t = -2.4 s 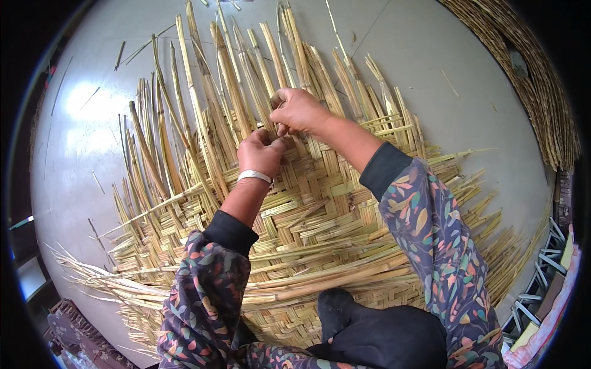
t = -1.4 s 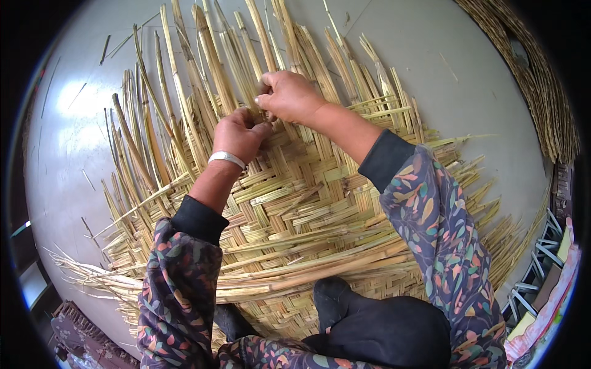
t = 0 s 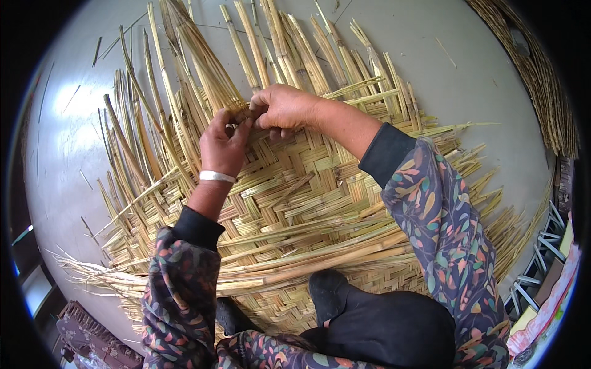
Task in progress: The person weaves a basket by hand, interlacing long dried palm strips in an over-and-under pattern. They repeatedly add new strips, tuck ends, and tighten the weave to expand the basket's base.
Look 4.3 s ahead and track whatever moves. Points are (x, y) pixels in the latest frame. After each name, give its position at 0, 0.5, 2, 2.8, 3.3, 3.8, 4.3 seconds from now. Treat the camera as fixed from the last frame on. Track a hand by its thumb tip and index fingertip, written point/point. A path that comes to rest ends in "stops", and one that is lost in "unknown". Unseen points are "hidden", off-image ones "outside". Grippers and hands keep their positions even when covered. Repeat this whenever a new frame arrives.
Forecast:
long yellow-green weaving strip: (242, 114) (246, 138) (284, 124) (326, 109) (313, 99) (298, 95) (293, 94)
left hand: (247, 121)/(237, 113) (267, 152)/(243, 143) (259, 151)/(258, 126) (316, 117)/(312, 105) (316, 105)/(305, 105) (306, 101)/(294, 105) (303, 100)/(291, 106)
right hand: (256, 126)/(254, 120) (258, 123)/(254, 116) (369, 83)/(368, 91) (393, 89)/(382, 95) (361, 72)/(354, 74) (330, 78)/(334, 74) (320, 83)/(325, 75)

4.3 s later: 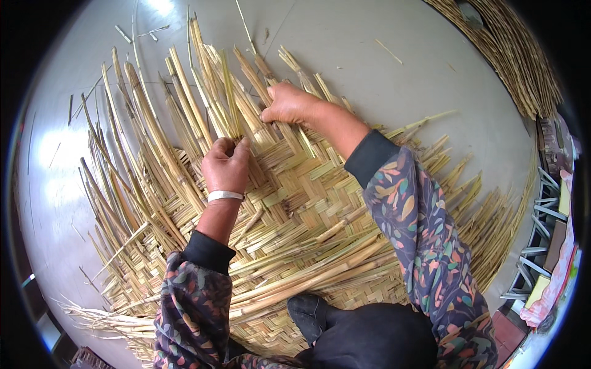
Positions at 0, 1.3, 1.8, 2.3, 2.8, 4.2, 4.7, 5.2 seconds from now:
long yellow-green weaving strip: (236, 137) (261, 146) (267, 148) (314, 122) (317, 117) (314, 118) (313, 116) (310, 125)
left hand: (245, 141)/(237, 148) (265, 168)/(252, 144) (266, 169)/(261, 146) (307, 130)/(304, 119) (301, 132)/(300, 118) (294, 124)/(297, 119) (303, 129)/(298, 119) (305, 145)/(301, 129)
right hand: (260, 119)/(266, 109) (300, 113)/(301, 101) (310, 121)/(308, 117) (324, 115)/(321, 111) (343, 99)/(341, 97) (315, 143)/(314, 145) (313, 140)/(315, 141) (316, 130)/(316, 133)

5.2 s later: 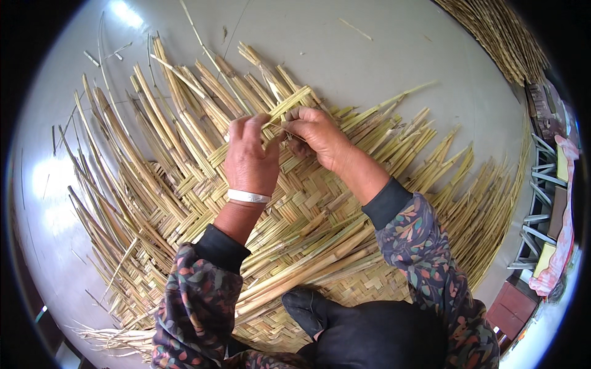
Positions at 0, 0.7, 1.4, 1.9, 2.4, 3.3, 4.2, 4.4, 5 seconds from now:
long yellow-green weaving strip: (273, 113) (273, 113) (283, 106) (282, 114) (278, 114) (263, 101) (262, 100) (255, 102) (219, 155)
short green strip scrap: (284, 120) (291, 118) (354, 12) stops
left hand: (275, 139)/(268, 123) (283, 143)/(279, 140) (271, 116)/(270, 110) (270, 123)/(270, 117) (275, 125)/(275, 112) (269, 106)/(264, 111) (262, 99)/(258, 101) (256, 96)/(254, 101) (173, 176)/(175, 172)
right hand: (284, 122)/(286, 125) (293, 124)/(296, 127) (280, 62)/(281, 76) (269, 47)/(261, 67) (266, 50)/(256, 67) (267, 53)/(256, 72) (269, 62)/(263, 71) (268, 65)/(261, 72) (271, 107)/(279, 79)

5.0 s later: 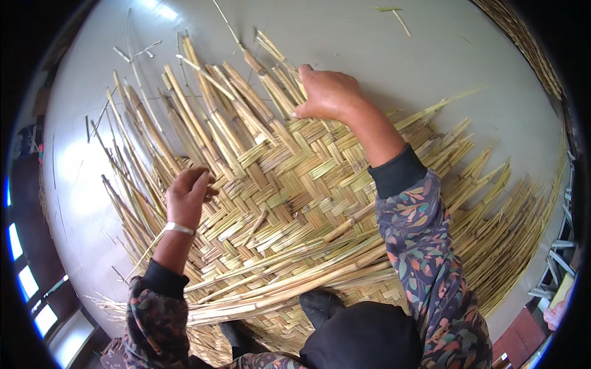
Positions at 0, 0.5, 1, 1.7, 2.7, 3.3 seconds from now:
long yellow-green weaving strip: (251, 155) (251, 155) (182, 214) (191, 211) (202, 181) (208, 183)
left hand: (204, 173)/(207, 169) (156, 254)/(162, 253) (157, 233)/(161, 226) (168, 229)/(173, 226) (161, 206)/(158, 197) (162, 209)/(165, 203)
right hand: (303, 110)/(311, 82) (314, 110)/(306, 71) (240, 181)/(234, 173) (235, 188)/(235, 182) (174, 222)/(181, 214) (176, 218)/(182, 213)

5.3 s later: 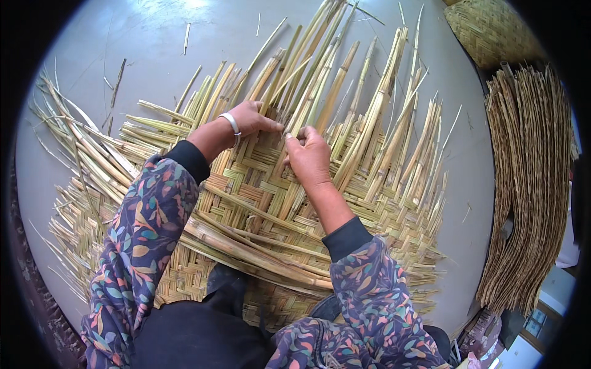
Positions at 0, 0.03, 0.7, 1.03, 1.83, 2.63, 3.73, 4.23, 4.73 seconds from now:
long yellow-green weaving strip: (288, 135) (288, 135) (255, 124) (244, 134) (231, 118) (239, 119) (215, 116) (212, 131) (195, 133)
left hand: (280, 127)/(274, 117) (281, 126)/(278, 118) (244, 113)/(248, 107) (228, 127)/(230, 121) (216, 108)/(224, 101) (233, 118)/(227, 117) (217, 111)/(219, 104) (200, 122)/(201, 112) (220, 160)/(210, 137)
right hand: (287, 136)/(293, 139) (287, 136)/(292, 139) (283, 143)/(287, 136) (284, 151)/(283, 139) (237, 125)/(244, 125) (246, 121)/(251, 124) (239, 128)/(241, 125) (243, 139)/(239, 130) (240, 156)/(236, 137)

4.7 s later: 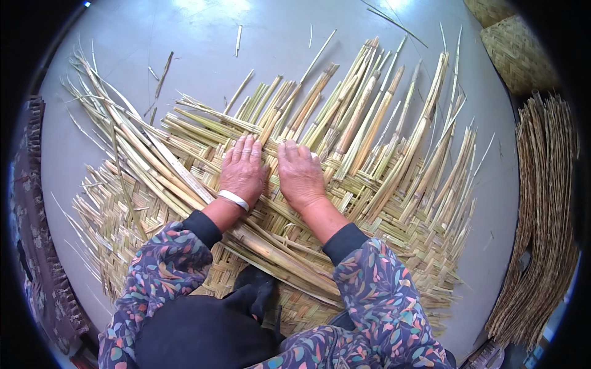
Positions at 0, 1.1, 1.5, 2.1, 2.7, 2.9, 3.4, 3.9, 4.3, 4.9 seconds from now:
long split olive-yellow strip: (119, 168) (119, 168) (109, 202) (313, 175) (337, 165) (352, 175) (404, 215) (378, 236) (346, 252) (317, 261)
left hand: (265, 165)/(257, 141) (169, 199)/(146, 190) (124, 205)/(126, 206) (328, 179)/(343, 169) (337, 165)/(341, 157) (343, 173)/(336, 154) (322, 166)/(326, 156) (324, 199)/(313, 200) (298, 213)/(292, 224) (283, 227)/(278, 231)
right hand: (286, 164)/(284, 145) (316, 227)/(319, 205) (316, 226)/(319, 204) (398, 188)/(391, 190) (420, 203)/(412, 199) (413, 201)/(406, 197) (413, 197)/(403, 193) (363, 195)/(357, 191) (350, 207)/(346, 199) (324, 216)/(315, 206)

